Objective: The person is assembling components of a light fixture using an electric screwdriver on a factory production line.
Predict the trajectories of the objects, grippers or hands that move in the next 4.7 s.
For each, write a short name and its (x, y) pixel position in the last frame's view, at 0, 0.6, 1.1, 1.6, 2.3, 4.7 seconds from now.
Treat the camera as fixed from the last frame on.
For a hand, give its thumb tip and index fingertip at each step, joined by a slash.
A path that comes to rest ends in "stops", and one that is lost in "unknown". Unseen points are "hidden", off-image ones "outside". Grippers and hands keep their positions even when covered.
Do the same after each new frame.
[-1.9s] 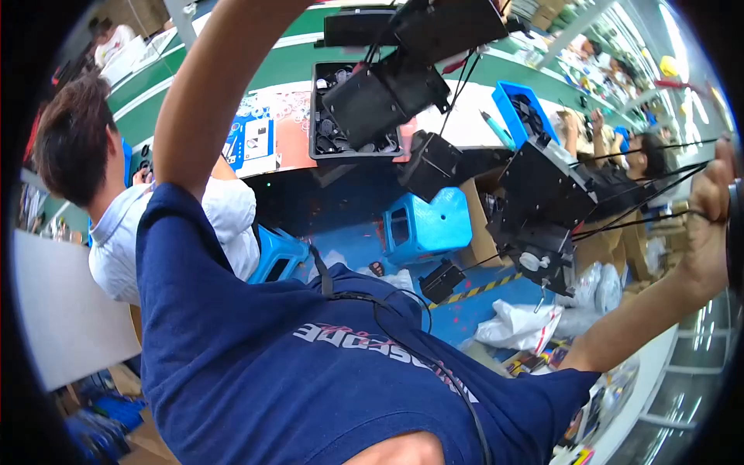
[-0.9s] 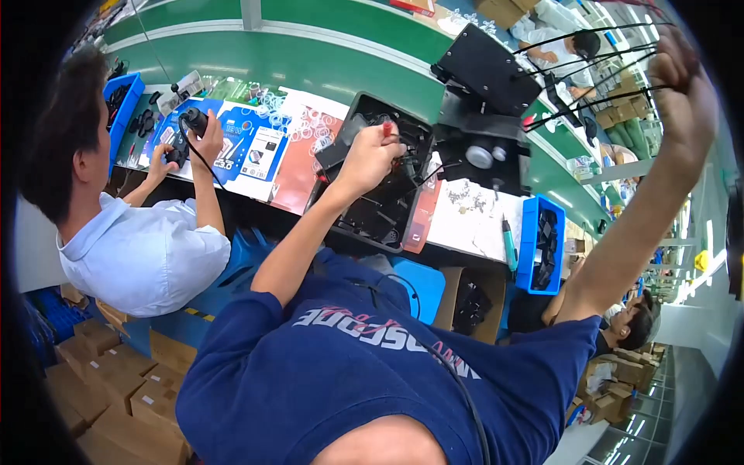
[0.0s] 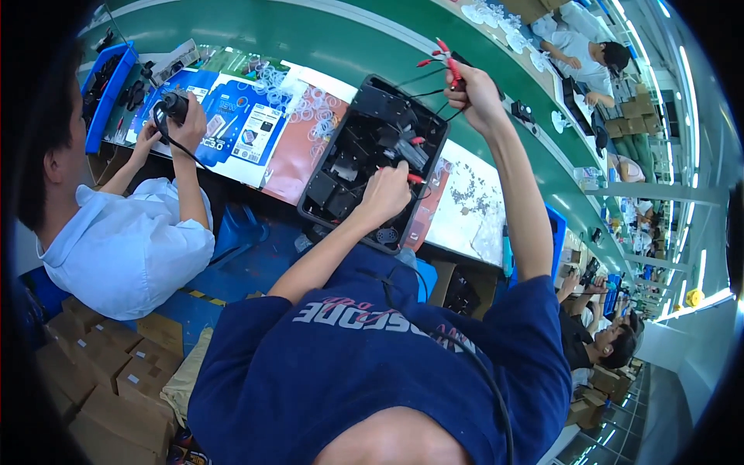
bunch of black motor units with red-plug cables: (349, 177) (373, 184) (394, 201) stops
bunch of black motor units with red-plug cables: (393, 126) (387, 125) (398, 141) stops
left hand: (401, 180)/(400, 176) (401, 166)/(391, 149) (446, 211)/(451, 197) (344, 262)/(346, 262) (360, 231)/(352, 233) (491, 236)/(490, 214)
right hand: (454, 60)/(454, 77) (443, 147)/(438, 139) (493, 213)/(490, 196) (448, 264)/(445, 263) (448, 241)/(441, 243) (505, 248)/(515, 242)

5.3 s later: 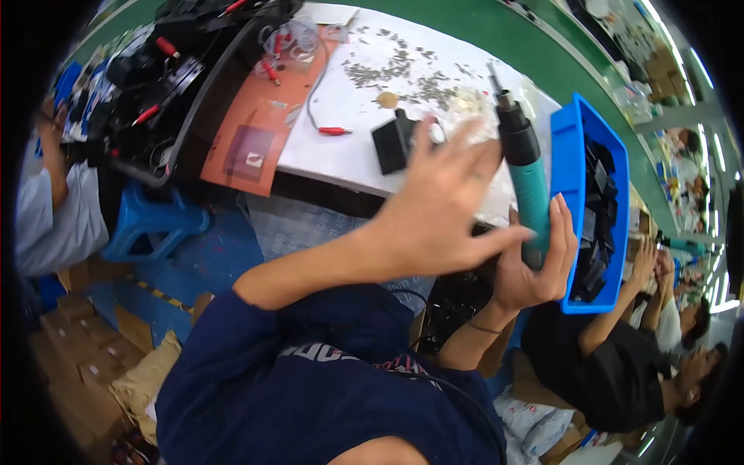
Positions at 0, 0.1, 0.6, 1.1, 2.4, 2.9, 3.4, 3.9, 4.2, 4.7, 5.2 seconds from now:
teal electric screwdriver: (525, 180) (535, 174) (574, 148) (581, 256) (570, 188) (543, 217) (474, 219) (440, 226) (441, 217) (424, 227) (463, 234)
black motor unit with white pulley: (398, 142) (398, 142) (398, 142) (398, 142) (398, 142) (420, 156) (438, 167) (423, 176) (421, 176) (439, 174) (433, 169)
translucent rubber belt ring: hidden hidden hidden hidden (301, 62) (462, 168) (445, 155) (447, 165) (451, 155) (453, 177) (453, 177)
left hand: (506, 222)/(502, 143) (534, 197)/(526, 141) (569, 122)/(564, 106) (579, 258)/(585, 226) (297, 61)/(296, 52) (458, 162)/(463, 151) (441, 141)/(435, 136) (441, 148)/(441, 138) (441, 146)/(452, 131) (447, 142)/(464, 116) (466, 103)/(475, 95)
right hand: (530, 210)/(562, 201) (524, 202)/(558, 191) (400, 300)/(418, 280) (602, 349)/(620, 267) (597, 178)/(603, 151) (537, 197)/(544, 173) (447, 212)/(461, 183) (420, 223)/(448, 185) (420, 219)/(448, 182) (413, 230)/(428, 196) (437, 225)/(462, 195)

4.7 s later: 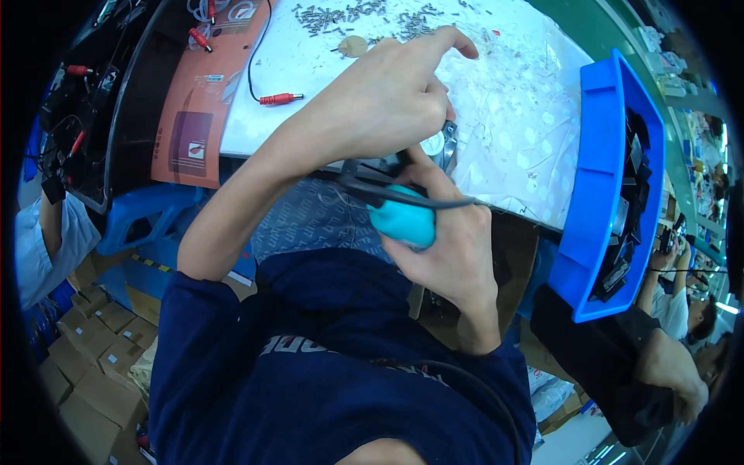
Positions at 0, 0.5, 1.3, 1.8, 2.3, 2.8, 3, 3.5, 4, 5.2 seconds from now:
teal electric screwdriver: (403, 215) (459, 218) (475, 205) (471, 208) (472, 207) (473, 201) (477, 204) (476, 204) (476, 203) (469, 216)
black motor unit with white pulley: (421, 145) (397, 155) (397, 155) (397, 155) (397, 155) (397, 155) (397, 155) (414, 143) (417, 150) (406, 147)
black perforated pulley cover: hidden hidden hidden outside hidden (357, 13) (440, 131) (436, 151) (430, 155) hidden
left hand: (432, 99)/(457, 61) (454, 44)/(469, 30) unknown
right hand: (389, 221)/(407, 177) (425, 205)/(459, 166) (446, 186)/(472, 165) (442, 188)/(465, 169) (442, 189)/(463, 172) (442, 178)/(465, 157) (446, 183)/(467, 163) (440, 189)/(474, 150) (438, 191)/(471, 151) (463, 184)/(482, 162)

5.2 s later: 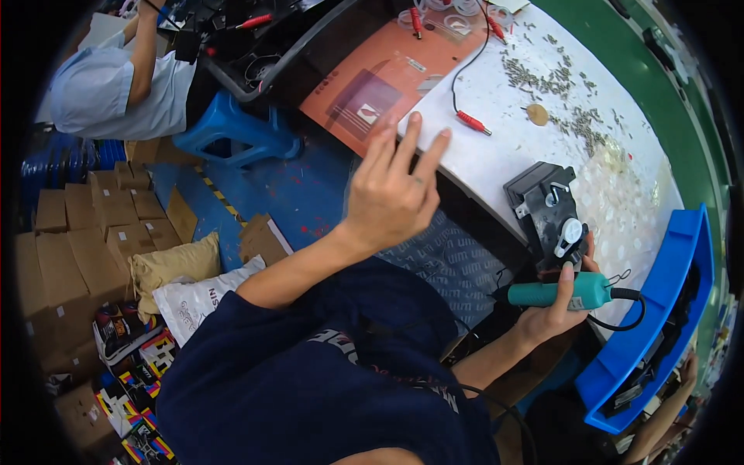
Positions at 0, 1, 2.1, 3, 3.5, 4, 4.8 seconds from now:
teal electric screwdriver: (558, 293) (585, 293) (621, 363) (695, 251) (692, 270) (687, 282) (642, 377)
black perforated pulley cover: hidden (575, 252) (563, 226) (580, 216) (580, 216) (580, 216) hidden
small screw: hidden hidden hidden hidden hidden (615, 164) (610, 264)
left hand: (427, 179)/(447, 130) (529, 237)/(593, 181) (531, 261)/(560, 250) (634, 171)/(635, 162) (609, 166)/(612, 160) (614, 163)/(614, 155) (592, 248)/(658, 212)
right hand: (567, 265)/(585, 255) (552, 272)/(598, 257) (654, 382)/(675, 367) (706, 228)/(711, 217) (702, 248)/(711, 236) (697, 260)/(708, 248) unknown

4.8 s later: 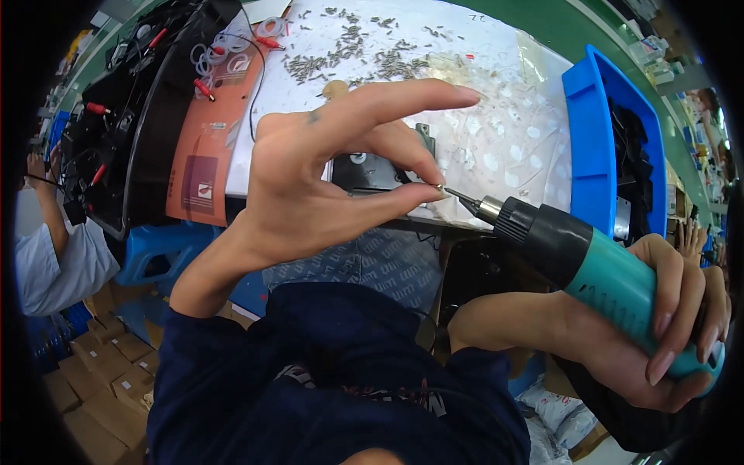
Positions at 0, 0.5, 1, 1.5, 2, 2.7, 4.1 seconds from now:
teal electric screwdriver: (604, 279) (599, 286) (594, 289) (544, 204) (495, 157) (512, 150) (497, 217)
black motor unit with white pulley: (378, 166) (378, 166) (378, 166) (390, 166) (395, 164) (391, 165) (375, 160)
small screw: (443, 188) (434, 201) (425, 208) (401, 186) hidden hidden hidden
left hand: (420, 185)/(457, 87) (417, 202)/(448, 119) (419, 208)/(457, 134) (382, 187)/(428, 132) (387, 186)/(416, 153) (385, 189)/(418, 144) (252, 125)/(286, 111)
right hand: (687, 394)/(709, 335) (686, 406)/(717, 333) (681, 416)/(709, 343) unknown

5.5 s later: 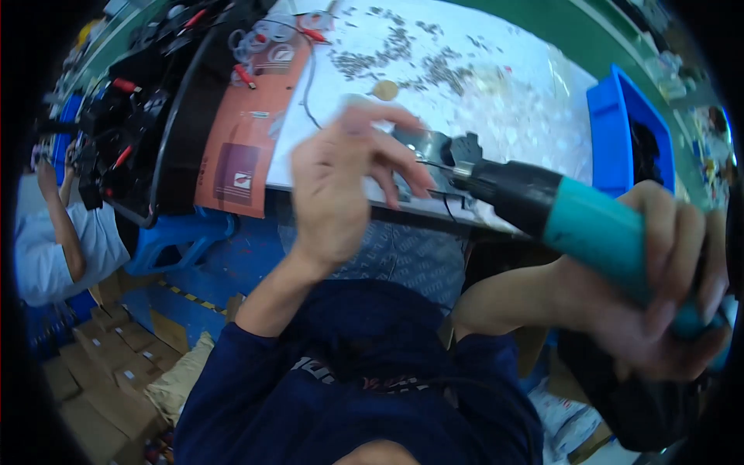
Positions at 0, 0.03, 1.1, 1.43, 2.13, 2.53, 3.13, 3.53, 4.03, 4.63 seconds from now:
teal electric screwdriver: (599, 232) (608, 231) (610, 131) (601, 128) (650, 235) (637, 307) (621, 253) (620, 266) (613, 243) (601, 240)
black motor unit with white pulley: (436, 163) (436, 163) (477, 163) (481, 164) (525, 69) outside outside stops
black perforated pulley cover: (465, 151) (465, 151) (458, 166) (459, 168) (488, 84) hidden hidden hidden hidden hidden
small screw: (420, 160) (444, 168) hidden hidden hidden hidden hidden hidden hidden hidden
left hand: (356, 107)/(410, 125) (377, 118)/(409, 114) (415, 190)/(469, 165) (416, 193)/(471, 166) (453, 95)/(494, 59) outside outside outside outside outside
right hand: (695, 368)/(718, 286) (702, 353)/(720, 272) (635, 106)/(614, 77) (618, 102)/(595, 79) (699, 286)/(708, 252) (665, 335)/(673, 304) (651, 257)/(655, 222) (643, 269)/(650, 242) (627, 238)/(634, 214) (621, 234)/(629, 208)

